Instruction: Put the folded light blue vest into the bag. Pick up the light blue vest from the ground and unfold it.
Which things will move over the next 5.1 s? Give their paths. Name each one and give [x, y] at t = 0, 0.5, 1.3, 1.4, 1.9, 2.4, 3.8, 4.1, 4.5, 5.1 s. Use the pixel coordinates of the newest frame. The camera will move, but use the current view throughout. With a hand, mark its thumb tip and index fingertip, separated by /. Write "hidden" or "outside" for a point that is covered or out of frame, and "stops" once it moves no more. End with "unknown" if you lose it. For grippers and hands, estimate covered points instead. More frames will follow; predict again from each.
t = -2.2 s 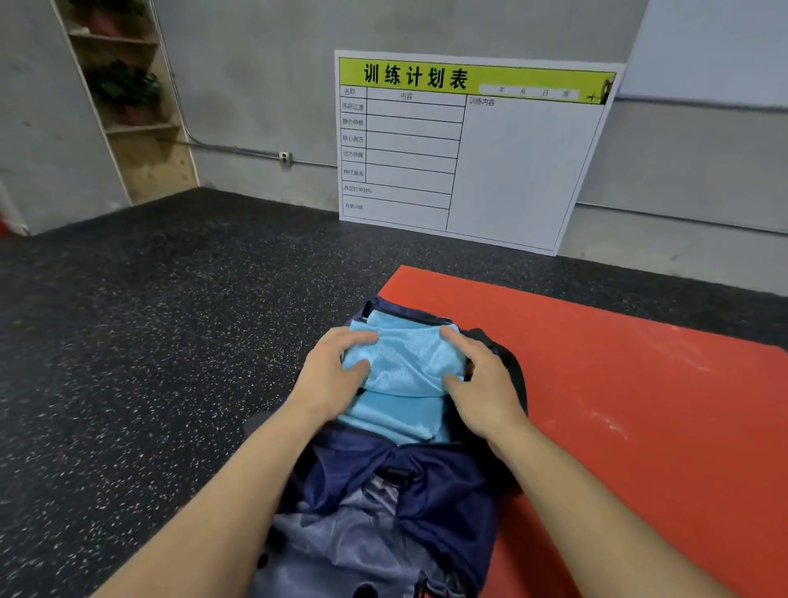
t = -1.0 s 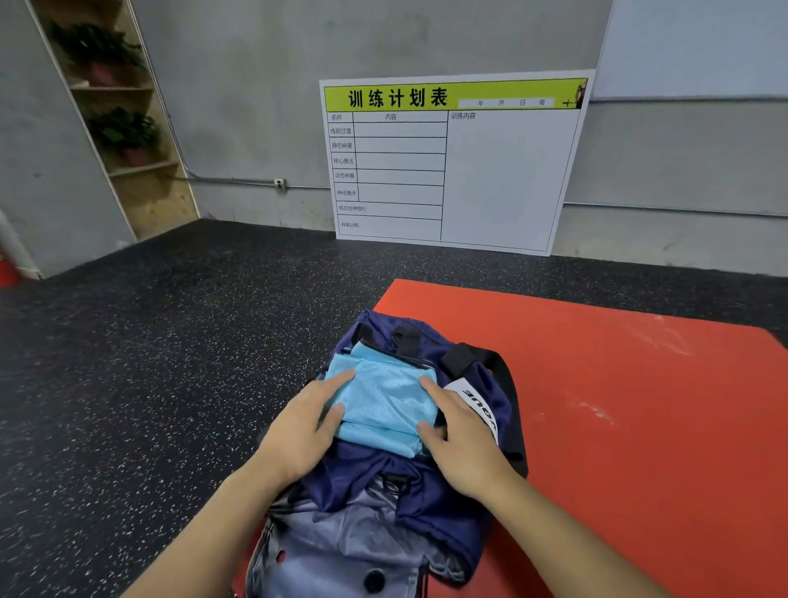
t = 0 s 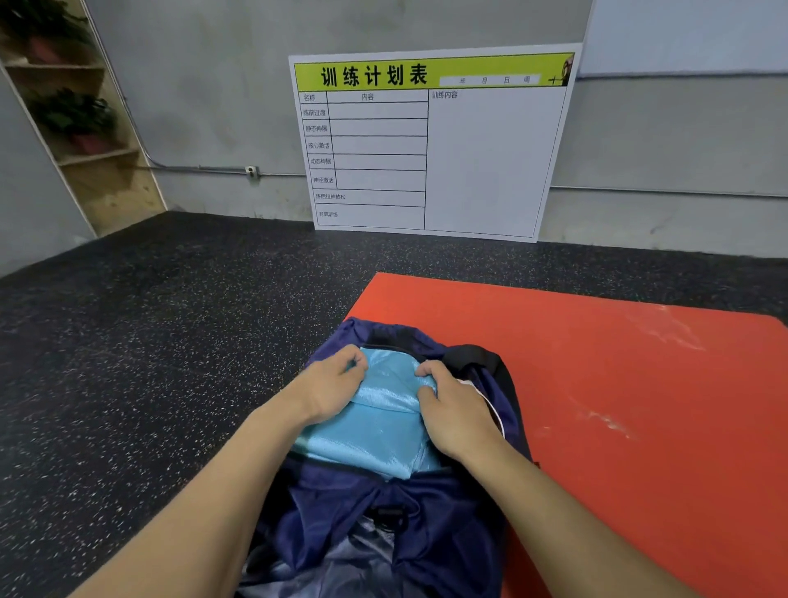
folded light blue vest: [379, 411] [382, 403] [380, 398] [379, 397] [382, 404] [385, 412] [347, 389] stops
left hand: [358, 364]/[364, 372] [366, 370]/[371, 357] [374, 365]/[365, 333] [369, 362]/[364, 335] [364, 362]/[361, 353] [371, 370]/[375, 360] outside outside unknown
right hand: [428, 385]/[417, 368] [428, 378]/[423, 348] [421, 375]/[424, 345] [420, 372]/[420, 348] [415, 367]/[420, 357] [402, 376]/[405, 349] outside outside unknown

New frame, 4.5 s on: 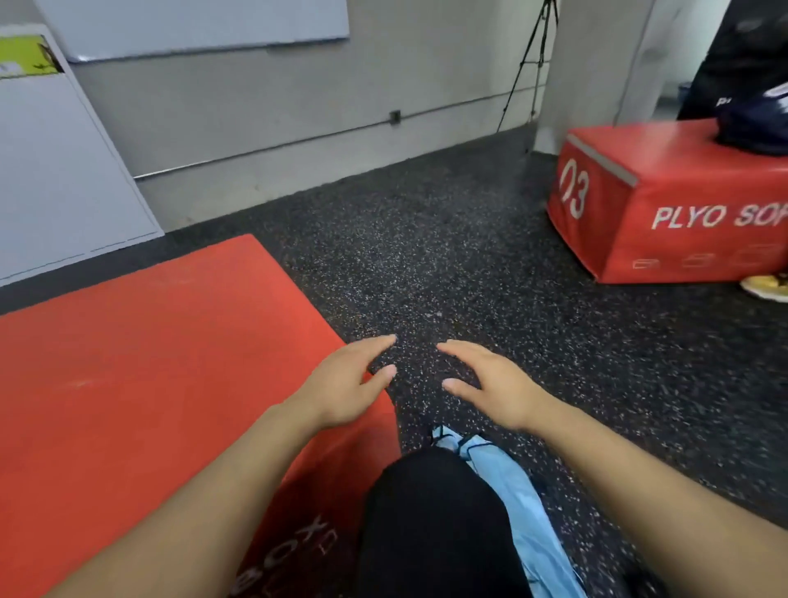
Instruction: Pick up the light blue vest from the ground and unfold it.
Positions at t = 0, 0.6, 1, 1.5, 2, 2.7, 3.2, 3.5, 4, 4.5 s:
light blue vest with black trim: [517, 512] [517, 512] [517, 512] [505, 514] [530, 464] [323, 215] outside outside [56, 484] [88, 469]
left hand: [395, 368]/[393, 338] [491, 442]/[493, 419] [481, 462]/[482, 440] [477, 469]/[477, 448] [474, 430]/[475, 408] [238, 160]/[225, 98] outside outside [11, 487]/outside [38, 511]/[55, 434]
right hand: [446, 382]/[440, 343] [536, 486]/[527, 457] [516, 518]/[504, 505] [507, 529]/[498, 507] [543, 436]/[531, 429] [341, 96]/[303, 71] outside outside [106, 411]/[118, 420] [108, 409]/[105, 399]

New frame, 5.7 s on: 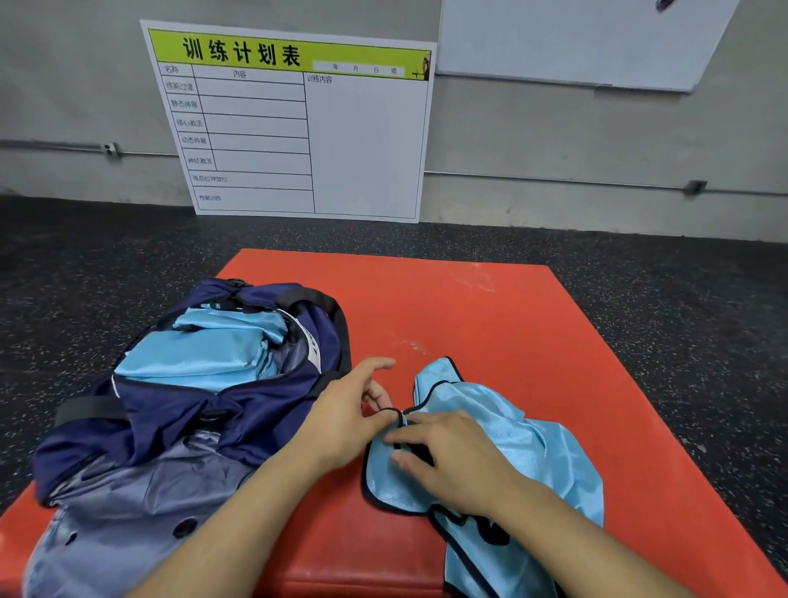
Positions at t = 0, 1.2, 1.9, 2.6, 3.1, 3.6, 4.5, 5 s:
light blue vest with black trim: [505, 469] [539, 305] [705, 265] [709, 243] [683, 254] outside [722, 310] [727, 311]
left hand: [396, 414]/[400, 362] outside outside outside [618, 85]/[608, 22] outside outside outside
right hand: [391, 448]/[384, 439] [663, 84]/outside outside outside outside outside outside outside

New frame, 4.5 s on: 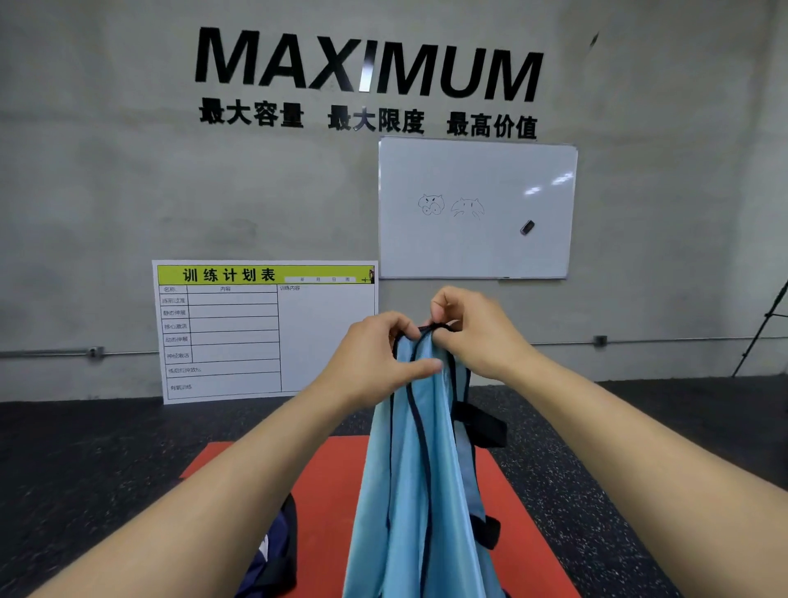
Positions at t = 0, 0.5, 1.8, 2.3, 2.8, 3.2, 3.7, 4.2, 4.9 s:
light blue vest with black trim: [425, 481] [427, 481] [404, 493] [402, 474] [391, 477] [374, 472] [371, 433] [384, 399] [417, 444]
left hand: [437, 359]/[419, 342] [407, 346]/[407, 340] [398, 373]/[397, 350] [366, 370]/[385, 365] [358, 413]/[367, 366] [302, 403]/[322, 364] [302, 308]/[312, 291] [315, 311]/[327, 301] [336, 471]/[351, 457]
right hand: [444, 334]/[440, 327] [442, 339]/[415, 338] [421, 360]/[405, 361] [457, 314]/[441, 325] [470, 325]/[481, 319] [506, 338]/[485, 356] [498, 291]/[508, 298] [459, 306]/[451, 300] [512, 466]/[502, 462]

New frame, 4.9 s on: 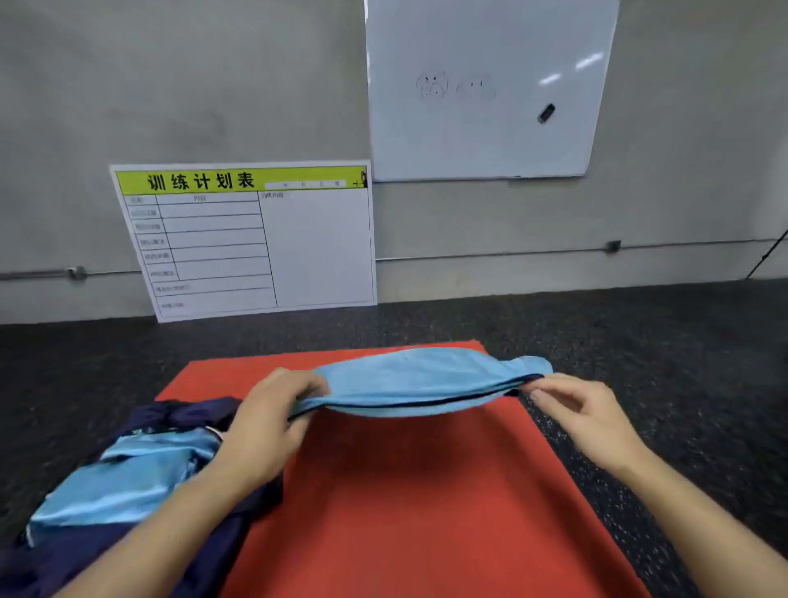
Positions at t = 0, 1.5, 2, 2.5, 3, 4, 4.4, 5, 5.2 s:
light blue vest with black trim: [412, 380] [396, 532] [391, 531] [391, 530] [386, 526] [401, 526] [400, 532] [392, 537] [394, 537]
left hand: [307, 416]/[326, 399] [335, 587]/[333, 595] [321, 585]/[318, 585] outside outside/[437, 597] outside/[364, 591] outside outside outside
right hand: [534, 402]/[521, 397] outside [499, 550]/[506, 557] [514, 587]/[500, 570] [500, 589]/[515, 590] [537, 595]/[535, 588] [544, 530]/[534, 524] outside outside

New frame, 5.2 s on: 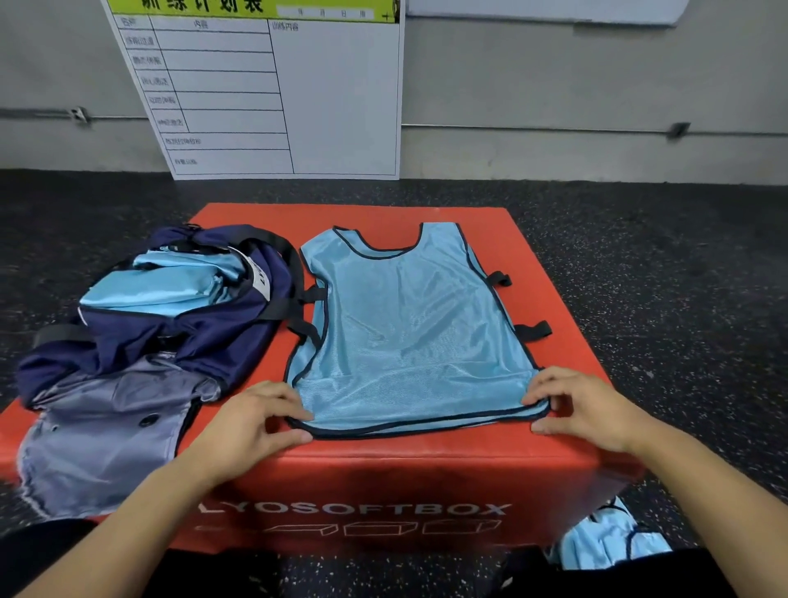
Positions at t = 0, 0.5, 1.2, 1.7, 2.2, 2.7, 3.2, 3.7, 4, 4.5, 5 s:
light blue vest with black trim: [406, 330] [408, 314] [452, 218] [472, 148] [446, 177] [425, 97] [429, 167] [418, 332] [410, 350] stops
left hand: [314, 439]/[313, 423] [296, 374]/[296, 371] outside unknown
right hand: [534, 435]/[524, 410] [545, 366]/[552, 367] outside unknown

